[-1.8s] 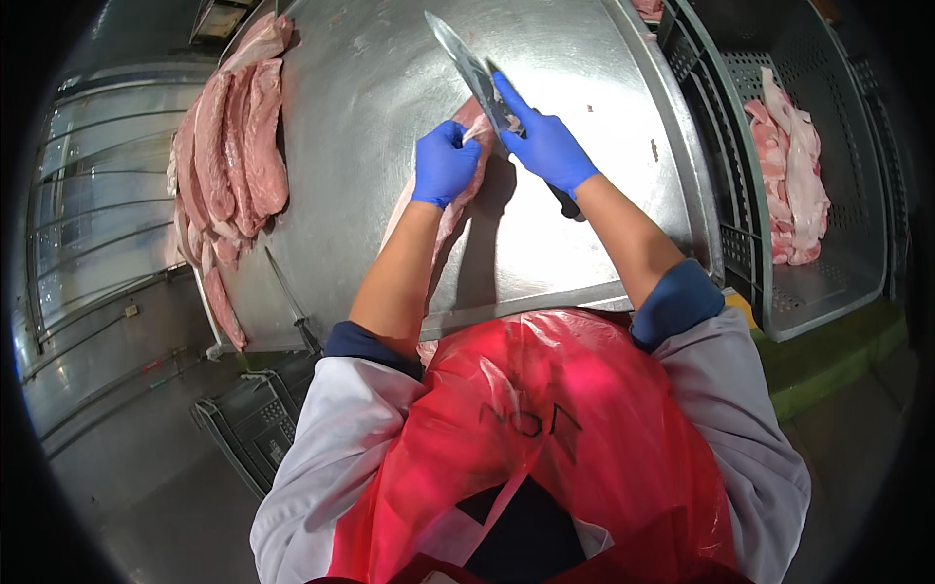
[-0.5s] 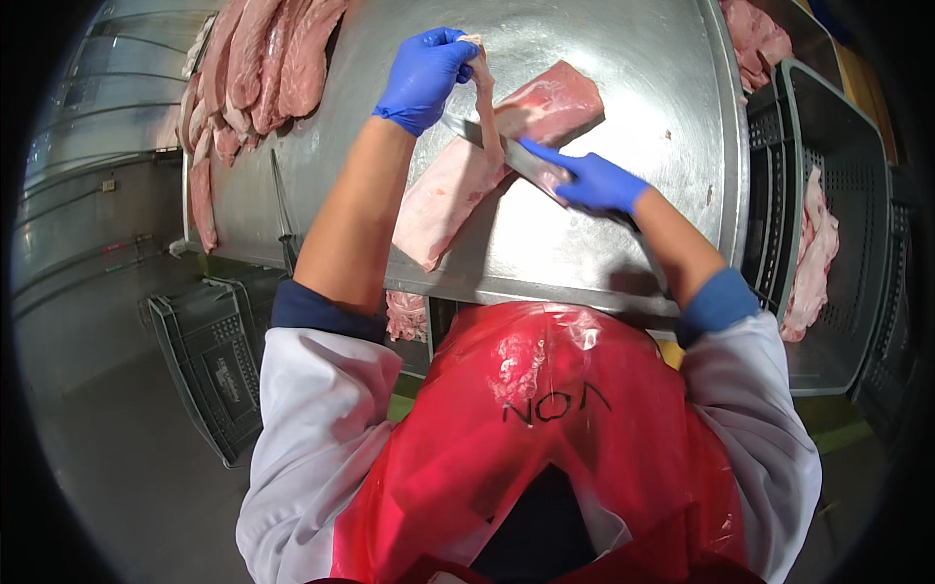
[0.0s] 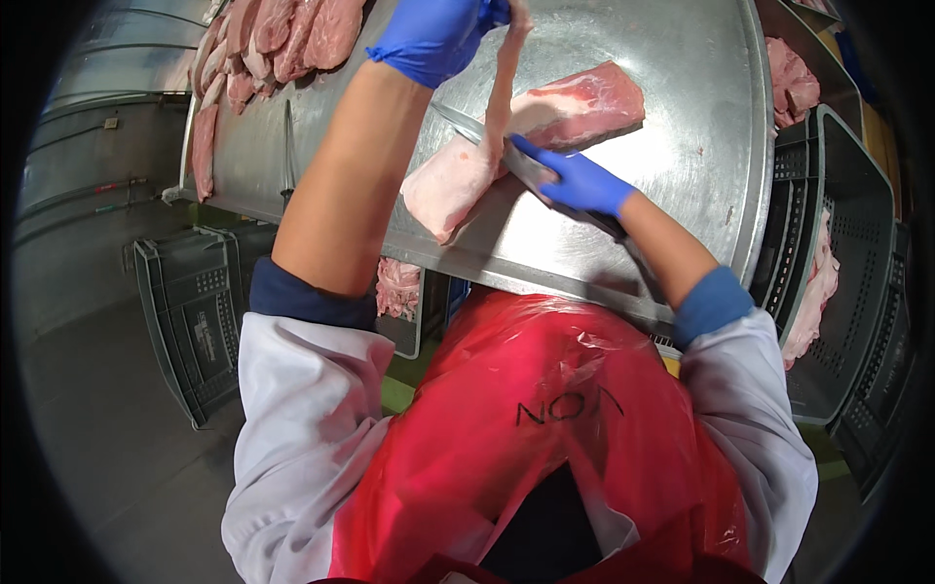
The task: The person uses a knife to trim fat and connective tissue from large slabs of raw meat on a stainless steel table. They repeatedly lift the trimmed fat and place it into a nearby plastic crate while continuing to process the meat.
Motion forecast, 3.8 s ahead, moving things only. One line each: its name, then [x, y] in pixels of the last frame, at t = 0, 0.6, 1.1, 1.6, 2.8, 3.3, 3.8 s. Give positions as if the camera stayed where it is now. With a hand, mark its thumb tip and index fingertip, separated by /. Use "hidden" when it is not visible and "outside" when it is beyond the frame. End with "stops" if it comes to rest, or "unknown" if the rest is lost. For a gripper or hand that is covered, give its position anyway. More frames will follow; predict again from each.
large knife with black handle: [526, 169] [503, 215] [448, 199] [421, 233] [597, 159] [659, 150] [584, 133]
long strip of fat: [501, 91] [432, 91] [580, 60] [750, 69] [796, 269] stops
right hand: [555, 191]/[525, 146] [524, 229]/[496, 186] [463, 214]/[441, 162] [438, 259]/[411, 201] [584, 185]/[611, 142] [643, 166]/[675, 129] [579, 161]/[589, 110]

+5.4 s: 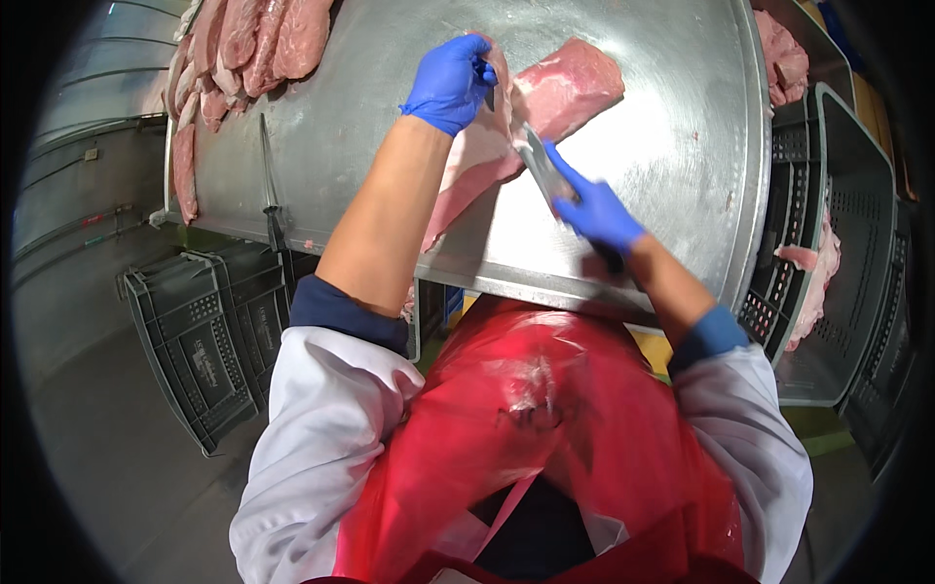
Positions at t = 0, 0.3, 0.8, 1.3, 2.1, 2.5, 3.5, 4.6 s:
large knife with black handle: [552, 184] [529, 171] [500, 195] [446, 190] [376, 261] [554, 124] [611, 147] [512, 112]
long slab of pork loin: [504, 139] [504, 129] [501, 139] [475, 148] [483, 152] [483, 152] [508, 149] [495, 137]
wide strip of fat: [498, 91] [483, 83] [451, 93] [367, 126] [178, 251] [893, 364] hidden hidden
left hand: [484, 40]/[488, 45] [466, 34]/[471, 41] [404, 20]/[418, 17] [299, 13]/[305, 18] unknown
right hand: [556, 194]/[547, 142] [534, 185]/[519, 136] [518, 220]/[499, 167] [454, 202]/[436, 160] [391, 272]/[356, 226] [546, 127]/[550, 80] [614, 185]/[628, 125] [512, 127]/[513, 79]

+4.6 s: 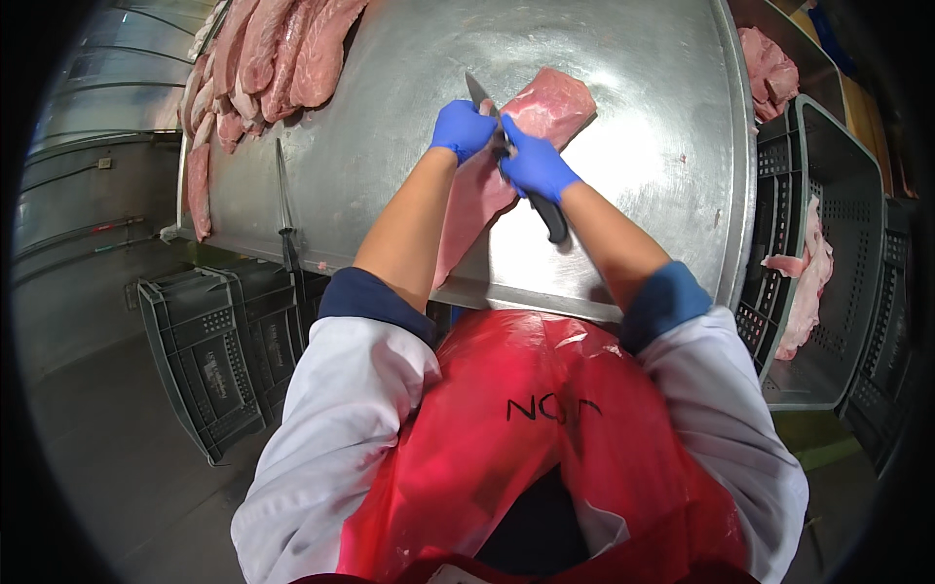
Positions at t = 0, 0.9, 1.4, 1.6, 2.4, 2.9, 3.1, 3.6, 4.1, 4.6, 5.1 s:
large knife with black handle: [507, 146] [485, 212] [460, 214] [471, 261] [501, 209] [533, 98] [530, 129] [528, 272] [517, 133] [495, 140] [501, 220]
long slab of pork loin: [494, 169] [493, 176] [482, 182] [465, 188] [490, 169] [503, 190] [488, 194] [492, 196] [510, 190] [497, 192] [475, 194]
thin strip of fat: [486, 109] [443, 131] [394, 148] [347, 161] hidden hidden hidden hidden hidden hidden hidden
short strip of connective tissue: hidden hidden hidden hidden hidden hidden hidden hidden [504, 143] [501, 145] [468, 152]
left hand: [495, 101]/[483, 129] [443, 107]/[443, 115] [387, 114]/[394, 116] [338, 141]/[347, 136] [703, 372]/[753, 321] [487, 267]/[459, 227] [458, 270]/[439, 238] [432, 168]/[422, 163] [501, 132]/[502, 139] [495, 124]/[496, 130] [473, 117]/[475, 122]
right hand: [507, 160]/[507, 115] [497, 230]/[488, 178] [475, 237]/[461, 189] [478, 274]/[463, 226] [502, 237]/[493, 195] [541, 109]/[527, 66] [535, 140]/[521, 96] [526, 298]/[537, 230] [516, 151]/[530, 99] [495, 159]/[502, 117] [504, 231]/[500, 179]

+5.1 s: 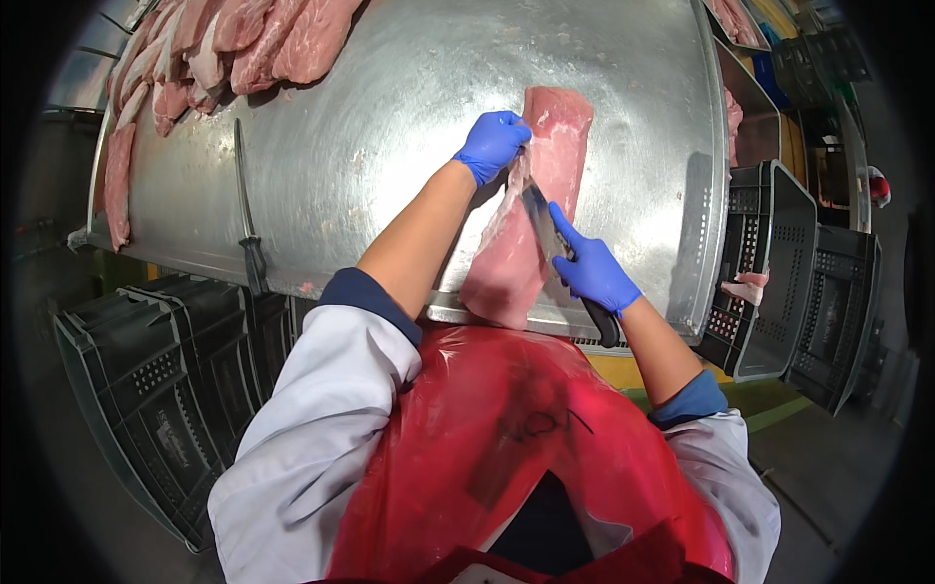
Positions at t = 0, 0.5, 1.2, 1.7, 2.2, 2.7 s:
large knife with black handle: [552, 241] [533, 229] [536, 205] [581, 360] [585, 256] [528, 216]
long slab of pork loin: [526, 212] [527, 225] [536, 243] [536, 243] [531, 225] [525, 232]
short strip of connective tissue: [519, 166] [516, 187] [269, 357] [326, 326] hidden hidden
left hand: [532, 133]/[533, 138] [537, 131]/[538, 132] [218, 375]/[205, 345] [315, 327]/[314, 326] [510, 219]/[490, 215] [511, 215]/[495, 224]
right hand: [558, 252]/[550, 200] [534, 238]/[526, 185] [542, 220]/[535, 167] [602, 385]/[576, 331] [584, 280]/[600, 227] [529, 237]/[541, 189]

